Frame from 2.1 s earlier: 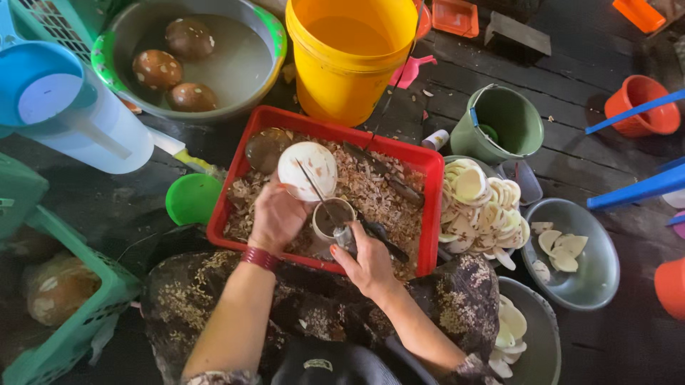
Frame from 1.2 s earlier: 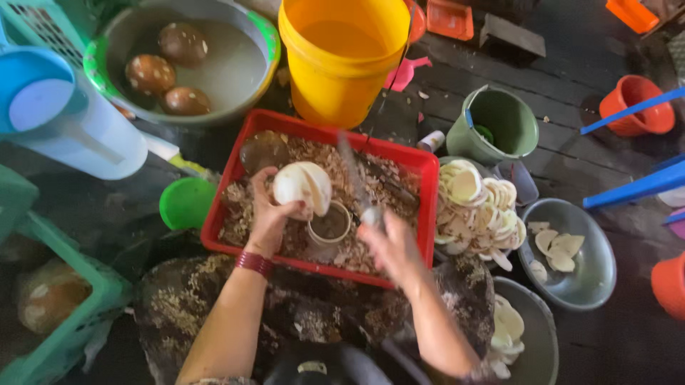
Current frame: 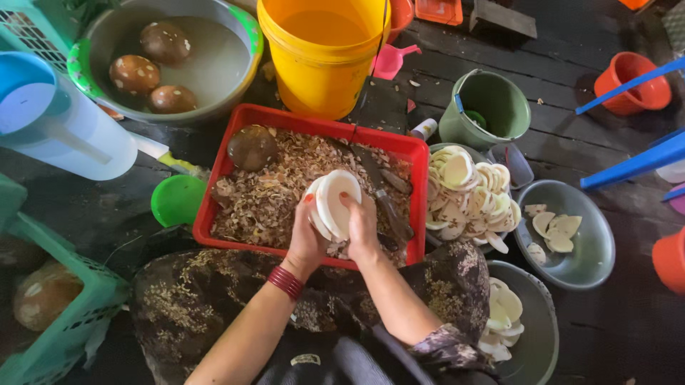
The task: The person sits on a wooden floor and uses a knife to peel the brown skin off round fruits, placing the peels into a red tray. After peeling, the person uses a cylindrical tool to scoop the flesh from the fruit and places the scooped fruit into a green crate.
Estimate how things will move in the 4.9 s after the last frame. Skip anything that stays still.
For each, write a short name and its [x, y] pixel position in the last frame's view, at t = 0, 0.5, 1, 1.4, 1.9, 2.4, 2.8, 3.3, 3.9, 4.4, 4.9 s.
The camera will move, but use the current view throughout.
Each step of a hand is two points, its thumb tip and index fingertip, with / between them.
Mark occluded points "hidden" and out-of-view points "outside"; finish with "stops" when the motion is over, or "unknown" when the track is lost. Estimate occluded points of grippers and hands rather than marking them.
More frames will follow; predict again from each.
peeled white coconut: [334, 204] [330, 206] [324, 228] [341, 217] [462, 205] [454, 210] [448, 214] [441, 219] stops
left hand: [308, 197]/[328, 183] [326, 219]/[318, 185] [309, 245]/[315, 213] [325, 215]/[326, 200] [341, 222]/[332, 193] [322, 231]/[316, 207] [323, 230]/[319, 204] [189, 189]/[187, 171] outside outside [26, 226]/outside
right hand: [344, 196]/[335, 185] [332, 219]/[337, 180] [354, 244]/[334, 215] [340, 221]/[350, 196] [452, 208]/[480, 182] [433, 226]/[448, 195] [415, 201]/[410, 192] [377, 239]/[386, 201] [376, 241]/[385, 203] [380, 241]/[387, 213] [380, 243]/[387, 214]

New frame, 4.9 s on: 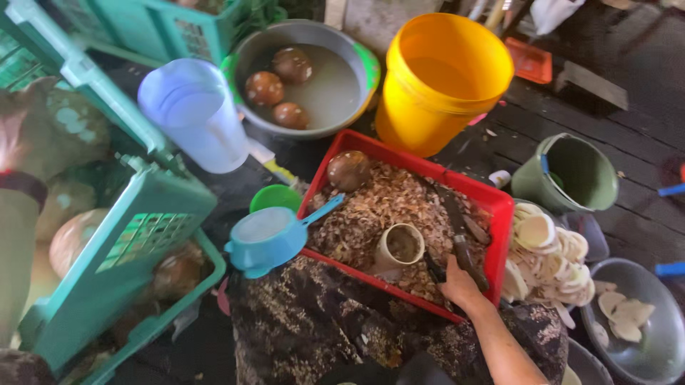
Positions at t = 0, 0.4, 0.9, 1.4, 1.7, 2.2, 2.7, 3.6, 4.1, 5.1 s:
long knife with gray collar: [458, 233] [458, 233] [458, 233] [458, 233] [461, 225] [457, 226] [492, 229] stops
broad knife with wooden handle: [474, 228] [474, 228] [474, 228] [474, 228] [474, 228] [474, 228] [459, 201] [483, 236] [485, 252] [478, 231]
light brown shelled coconut: hidden hidden [356, 269] [462, 249] [454, 241] [464, 246] [458, 240] [457, 250] [480, 264] [480, 264]
left hand: [183, 213]/[131, 171] [202, 223]/[145, 165] [333, 294]/[317, 206] [414, 271]/[436, 211] [424, 272]/[388, 197] [421, 270]/[418, 206] [423, 266]/[417, 204] [428, 263]/[414, 203] [447, 226]/[445, 224] [401, 199]/[401, 189]
right hand: [440, 284]/[451, 257] [441, 283]/[448, 254] [446, 236]/[433, 218] [455, 237]/[447, 225] [454, 241]/[461, 224] [430, 243]/[435, 224] [449, 227]/[457, 210] [464, 248]/[484, 224] [465, 270]/[461, 223] [530, 248]/[531, 236]

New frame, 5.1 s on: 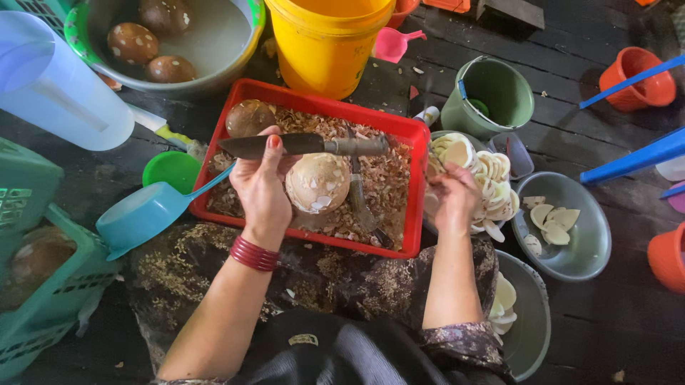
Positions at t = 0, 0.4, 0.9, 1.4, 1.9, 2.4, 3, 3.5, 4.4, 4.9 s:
broad knife with wooden handle: [310, 144] [342, 155] [347, 173] hidden hidden [346, 157] hidden hidden hidden [393, 141]
light brown shelled coconut: [318, 182] [318, 182] [320, 176] [318, 172] [318, 166] [316, 174] [317, 174] [320, 174] [324, 173] [330, 176]
left hand: [276, 139]/[278, 129] [337, 153]/[339, 144] [334, 213]/[301, 148] [336, 216]/[307, 151] [338, 205]/[306, 147] [319, 213]/[306, 144] [330, 216]/[302, 147] [330, 213]/[305, 152] [335, 209]/[312, 148] [339, 211]/[314, 155]
right hand: [445, 176]/[445, 164] [391, 198]/[387, 149] [348, 181]/[348, 164] [329, 213]/[348, 166] [323, 194]/[344, 156] [354, 174]/[350, 186] [330, 201]/[351, 158] [335, 201]/[349, 165] [335, 196]/[354, 167] [349, 174]/[343, 178]

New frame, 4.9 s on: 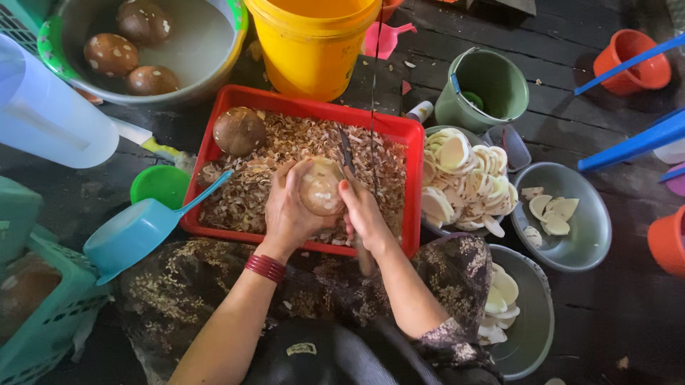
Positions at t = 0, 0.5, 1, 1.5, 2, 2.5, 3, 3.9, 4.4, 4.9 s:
broad knife with wooden handle: [352, 198] [327, 190] [325, 178] [341, 186] [355, 195] [324, 196] [317, 185] [340, 187] [333, 174] [320, 194]
left hand: [334, 218]/[305, 162] [333, 216]/[303, 155] [332, 216]/[303, 157] [326, 216]/[305, 154] [335, 222]/[287, 156] [324, 216]/[298, 153] [324, 215]/[301, 155] [321, 221]/[311, 151] [326, 215]/[310, 155] [318, 219]/[317, 155]
right hand: [341, 180]/[337, 183] [326, 206]/[349, 169] [324, 188]/[346, 163] [338, 196]/[352, 164] [351, 188]/[354, 167] [325, 206]/[343, 170] [315, 203]/[341, 170] [337, 196]/[342, 170] [330, 183]/[339, 172] [323, 208]/[350, 170]

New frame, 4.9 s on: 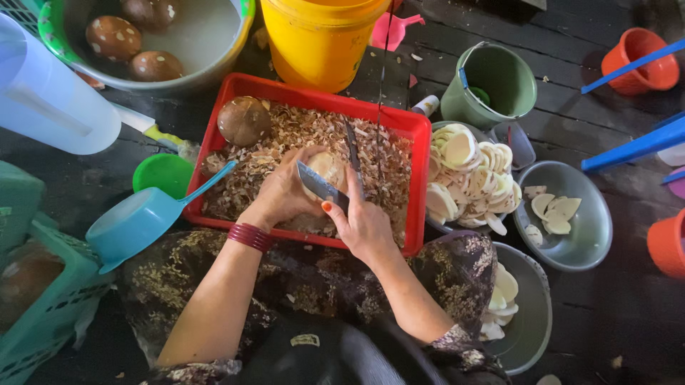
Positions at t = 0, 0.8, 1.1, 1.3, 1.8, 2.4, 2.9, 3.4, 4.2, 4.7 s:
broad knife with wooden handle: [324, 189] [331, 181] [339, 164] [333, 179] [354, 187] [331, 177] [360, 193] [358, 193] [327, 196] [334, 158]
left hand: [322, 215]/[322, 150] [339, 209]/[317, 147] [331, 215]/[316, 152] [330, 218]/[320, 150] [325, 218]/[325, 152] [333, 214]/[321, 147] [328, 219]/[295, 146] [323, 216]/[297, 145] [331, 207]/[321, 149] [328, 211]/[318, 148]
right hand: [327, 204]/[355, 166] [336, 199]/[353, 166] [339, 177]/[346, 170] [335, 188]/[352, 162] [359, 161]/[344, 163] [332, 189]/[350, 161] [365, 168]/[352, 192] [362, 171]/[354, 200] [326, 209]/[357, 170] [333, 172]/[342, 165]

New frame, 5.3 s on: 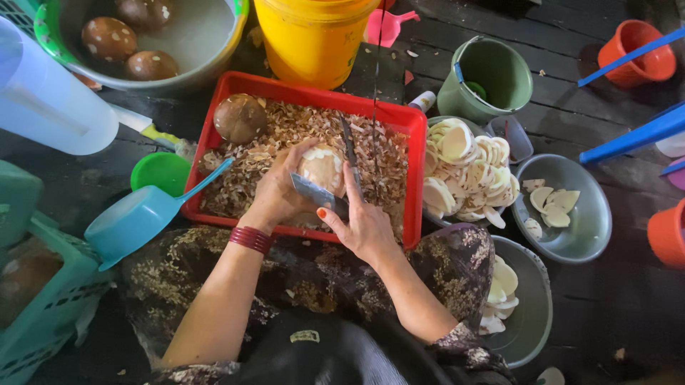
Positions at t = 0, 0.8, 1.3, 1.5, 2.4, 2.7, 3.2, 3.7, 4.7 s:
broad knife with wooden handle: [322, 197] [344, 174] [324, 180] [332, 165] [356, 199] [334, 177] [344, 179] [341, 164] [353, 193]
light brown shelled coconut: [320, 172] [321, 180] [322, 177] [323, 181] [322, 182] [324, 179] [321, 177] [319, 178] [323, 186]
left hand: [327, 210]/[314, 143] [324, 216]/[316, 148] [327, 213]/[320, 149] [325, 217]/[314, 149] [329, 220]/[311, 152] [333, 207]/[315, 149] [335, 209]/[314, 150] [336, 208]/[311, 153] [335, 218]/[325, 169]
right hand: [321, 211]/[352, 162] [340, 179]/[351, 156] [325, 192]/[354, 157] [330, 180]/[353, 157] [358, 175]/[350, 168] [332, 192]/[355, 165] [344, 184]/[342, 165] [341, 173]/[345, 169] [359, 170]/[345, 191]

